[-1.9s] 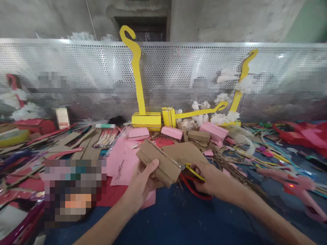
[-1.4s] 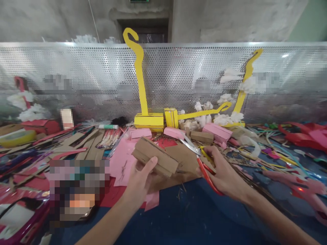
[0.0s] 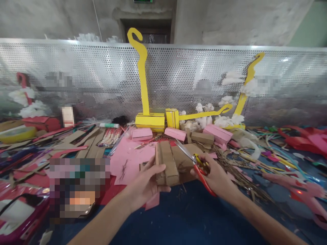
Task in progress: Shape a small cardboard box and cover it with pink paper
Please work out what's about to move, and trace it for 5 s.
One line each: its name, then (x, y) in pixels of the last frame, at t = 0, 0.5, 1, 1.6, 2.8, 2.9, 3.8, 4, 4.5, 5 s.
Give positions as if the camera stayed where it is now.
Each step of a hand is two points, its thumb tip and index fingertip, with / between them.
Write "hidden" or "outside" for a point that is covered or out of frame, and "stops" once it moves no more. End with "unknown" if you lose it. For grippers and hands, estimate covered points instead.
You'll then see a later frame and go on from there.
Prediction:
small brown cardboard box: (167, 163) (169, 167) (178, 178) (162, 160) (158, 158) (158, 158) stops
scissors with red and yellow handles: (195, 162) (201, 161) (188, 168) (185, 171) (189, 169) (189, 170) (184, 168) stops
left hand: (166, 164)/(167, 157) (156, 154)/(163, 156) (182, 186)/(180, 166) (170, 170)/(160, 147) (169, 169)/(161, 152) (169, 169)/(159, 150) (165, 164)/(156, 150) stops
right hand: (191, 170)/(196, 163) (193, 168)/(197, 160) (185, 180)/(186, 171) (188, 183)/(188, 171) (188, 179)/(193, 168) (188, 180)/(191, 169) (195, 180)/(185, 168) (196, 179)/(186, 165) (196, 177)/(187, 165) (197, 176)/(191, 174)

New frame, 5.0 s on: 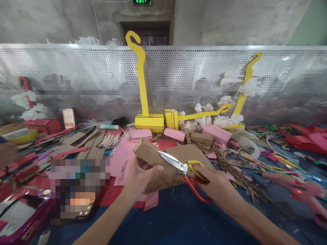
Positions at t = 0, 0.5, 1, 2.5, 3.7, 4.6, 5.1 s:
left hand: (164, 164)/(154, 150) (165, 168)/(159, 154) (166, 170)/(158, 156) (165, 169)/(158, 155) (166, 169)/(159, 151) (165, 170)/(158, 153) (166, 170)/(159, 155)
right hand: (196, 177)/(190, 175) (188, 179)/(189, 169) (191, 179)/(186, 172) (194, 177)/(192, 168) (191, 182)/(187, 174) (192, 180)/(187, 173) (194, 179)/(187, 171)

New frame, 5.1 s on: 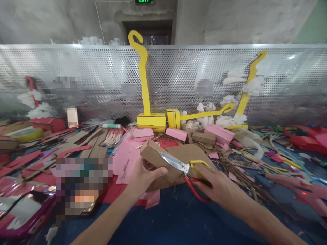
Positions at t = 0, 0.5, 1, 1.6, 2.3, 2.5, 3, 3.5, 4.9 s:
scissors with red and yellow handles: (185, 168) (191, 164) (185, 172) (186, 168) (190, 163) (185, 166) (183, 168) (186, 167) (183, 167)
right hand: (196, 178)/(189, 170) (192, 180)/(193, 167) (192, 183)/(190, 175) (194, 179)/(189, 172) (190, 176)/(192, 171) (189, 180)/(188, 170) stops

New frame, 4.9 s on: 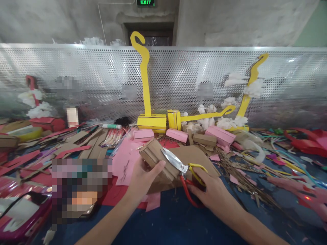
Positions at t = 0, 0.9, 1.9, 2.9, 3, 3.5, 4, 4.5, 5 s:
small brown cardboard box: (160, 161) (159, 162) (156, 161) (156, 161) (157, 161) (157, 161) (160, 171) (163, 177) (162, 176)
scissors with red and yellow handles: (183, 169) (186, 168) (192, 166) (193, 164) (193, 163) (199, 161) (193, 167) (197, 170) (196, 168)
left hand: (164, 159)/(159, 153) (161, 157)/(157, 151) (165, 165)/(161, 151) (166, 164)/(162, 152) (166, 165)/(162, 152) (165, 165)/(161, 151) (170, 173)/(168, 155) (171, 179)/(169, 158) (169, 176)/(167, 159)
right hand: (191, 182)/(189, 177) (194, 179)/(189, 174) (200, 174)/(198, 170) (201, 171)/(198, 161) (203, 172)/(198, 165) (200, 170)/(202, 169) (196, 174)/(198, 164) (206, 175)/(202, 171) (204, 175)/(208, 178)

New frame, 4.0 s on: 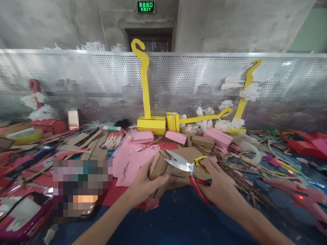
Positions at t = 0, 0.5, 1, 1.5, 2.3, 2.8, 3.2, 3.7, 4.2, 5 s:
small brown cardboard box: (159, 171) (161, 178) (160, 176) (160, 177) (162, 179) (156, 168) (156, 163) (155, 162) (155, 160) (151, 155)
scissors with red and yellow handles: (191, 168) (195, 170) (194, 169) (197, 167) (194, 173) (198, 170) (192, 169) (188, 176) (187, 176) (187, 172)
left hand: (169, 174)/(167, 156) (170, 179)/(168, 160) (168, 176)/(166, 160) (166, 170)/(165, 160) (167, 173)/(167, 166) (150, 151)/(160, 158) (152, 154)/(158, 153) (153, 154)/(160, 155) (153, 154)/(158, 154) (151, 154)/(148, 145)
right hand: (194, 175)/(195, 165) (204, 175)/(200, 172) (202, 175)/(205, 179) (196, 175)/(198, 167) (198, 180)/(201, 182) (194, 175)/(204, 180) (190, 180)/(196, 176) (196, 185)/(191, 175) (196, 185)/(190, 175) (193, 183)/(191, 177)

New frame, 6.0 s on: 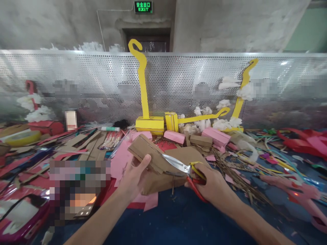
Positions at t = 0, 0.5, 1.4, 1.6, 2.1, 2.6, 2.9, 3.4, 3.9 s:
small brown cardboard box: (149, 155) (151, 156) (151, 156) (154, 158) (157, 161) (157, 160) (161, 164) (161, 164) (164, 169)
left hand: (150, 155)/(147, 146) (153, 159)/(148, 145) (151, 156)/(148, 146) (154, 159)/(151, 148) (159, 163)/(153, 148) (159, 161)/(155, 149) (163, 169)/(162, 157) (163, 168)/(161, 157) (167, 175)/(167, 161)
right hand: (187, 180)/(193, 175) (189, 186)/(190, 180) (189, 180)/(192, 172) (188, 184)/(192, 170) (189, 185)/(188, 180) (188, 181)/(190, 173) (189, 185)/(188, 178) (190, 182)/(189, 181) (188, 186)/(190, 180)

